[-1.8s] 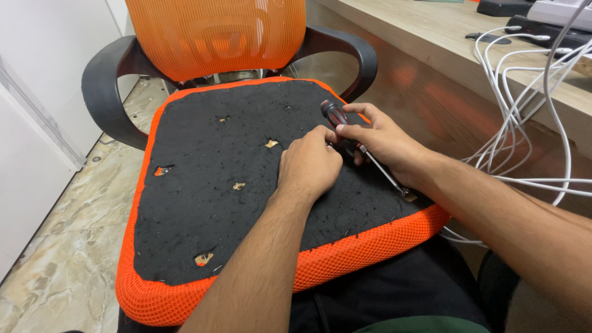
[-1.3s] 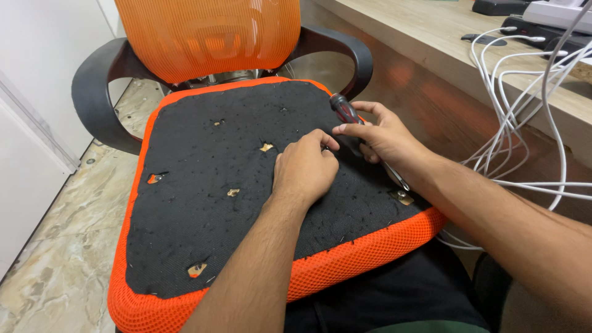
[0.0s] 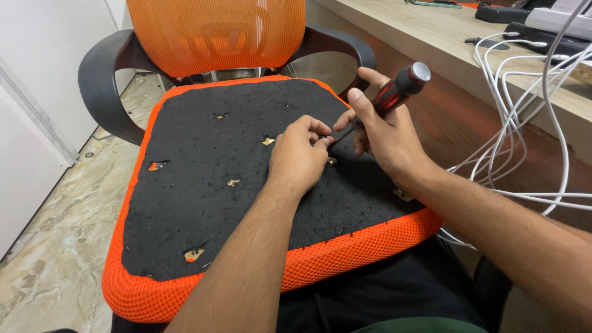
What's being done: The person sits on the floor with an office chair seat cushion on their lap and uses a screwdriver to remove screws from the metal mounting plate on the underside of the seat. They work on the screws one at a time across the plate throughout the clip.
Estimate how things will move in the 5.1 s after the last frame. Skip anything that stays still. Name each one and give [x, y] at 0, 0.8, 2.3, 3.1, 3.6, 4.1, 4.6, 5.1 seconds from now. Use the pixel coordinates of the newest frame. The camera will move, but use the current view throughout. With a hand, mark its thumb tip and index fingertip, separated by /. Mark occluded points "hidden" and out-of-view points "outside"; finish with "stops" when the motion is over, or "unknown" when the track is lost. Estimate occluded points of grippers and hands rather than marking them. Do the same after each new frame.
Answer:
red and black screwdriver: [380, 104] [391, 97] [382, 87] [372, 85] [379, 85] [374, 87] stops
left hand: [328, 140]/[325, 135] [327, 161]/[334, 157] [335, 160]/[332, 149] [331, 156]/[336, 147] [330, 161]/[336, 153] [329, 159]/[336, 149] [323, 163]/[331, 153] [328, 160]/[334, 149]
right hand: [356, 95]/[363, 75] [357, 90]/[360, 89] [359, 87]/[340, 102] [352, 90]/[334, 104] [358, 89]/[340, 100] [354, 91]/[338, 102] stops

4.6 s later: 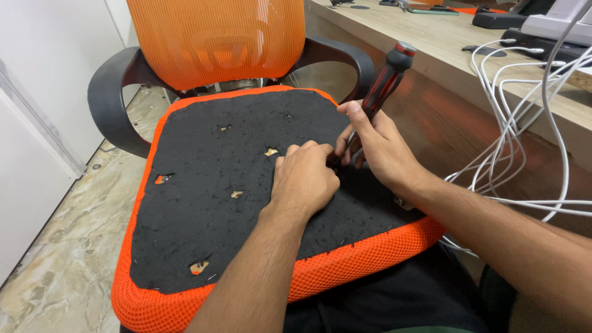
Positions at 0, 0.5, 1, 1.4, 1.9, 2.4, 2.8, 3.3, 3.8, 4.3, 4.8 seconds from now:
red and black screwdriver: [375, 98] [372, 98] [357, 93] [349, 92] [348, 91] [350, 92] [347, 91] [346, 92] [348, 91] [353, 92] [347, 92]
left hand: [326, 173]/[333, 162] [330, 170]/[336, 159] [335, 159]/[335, 165] [334, 163]/[335, 159] [333, 162]/[331, 158] [335, 163]/[333, 155] [334, 164]/[333, 156] [337, 161]/[331, 157] [336, 163]/[333, 152] stops
right hand: [355, 103]/[340, 114] [349, 108]/[342, 117] [347, 109]/[344, 108] [346, 117]/[344, 114] [356, 104]/[345, 112] [359, 105]/[348, 119] [353, 106]/[340, 123] stops

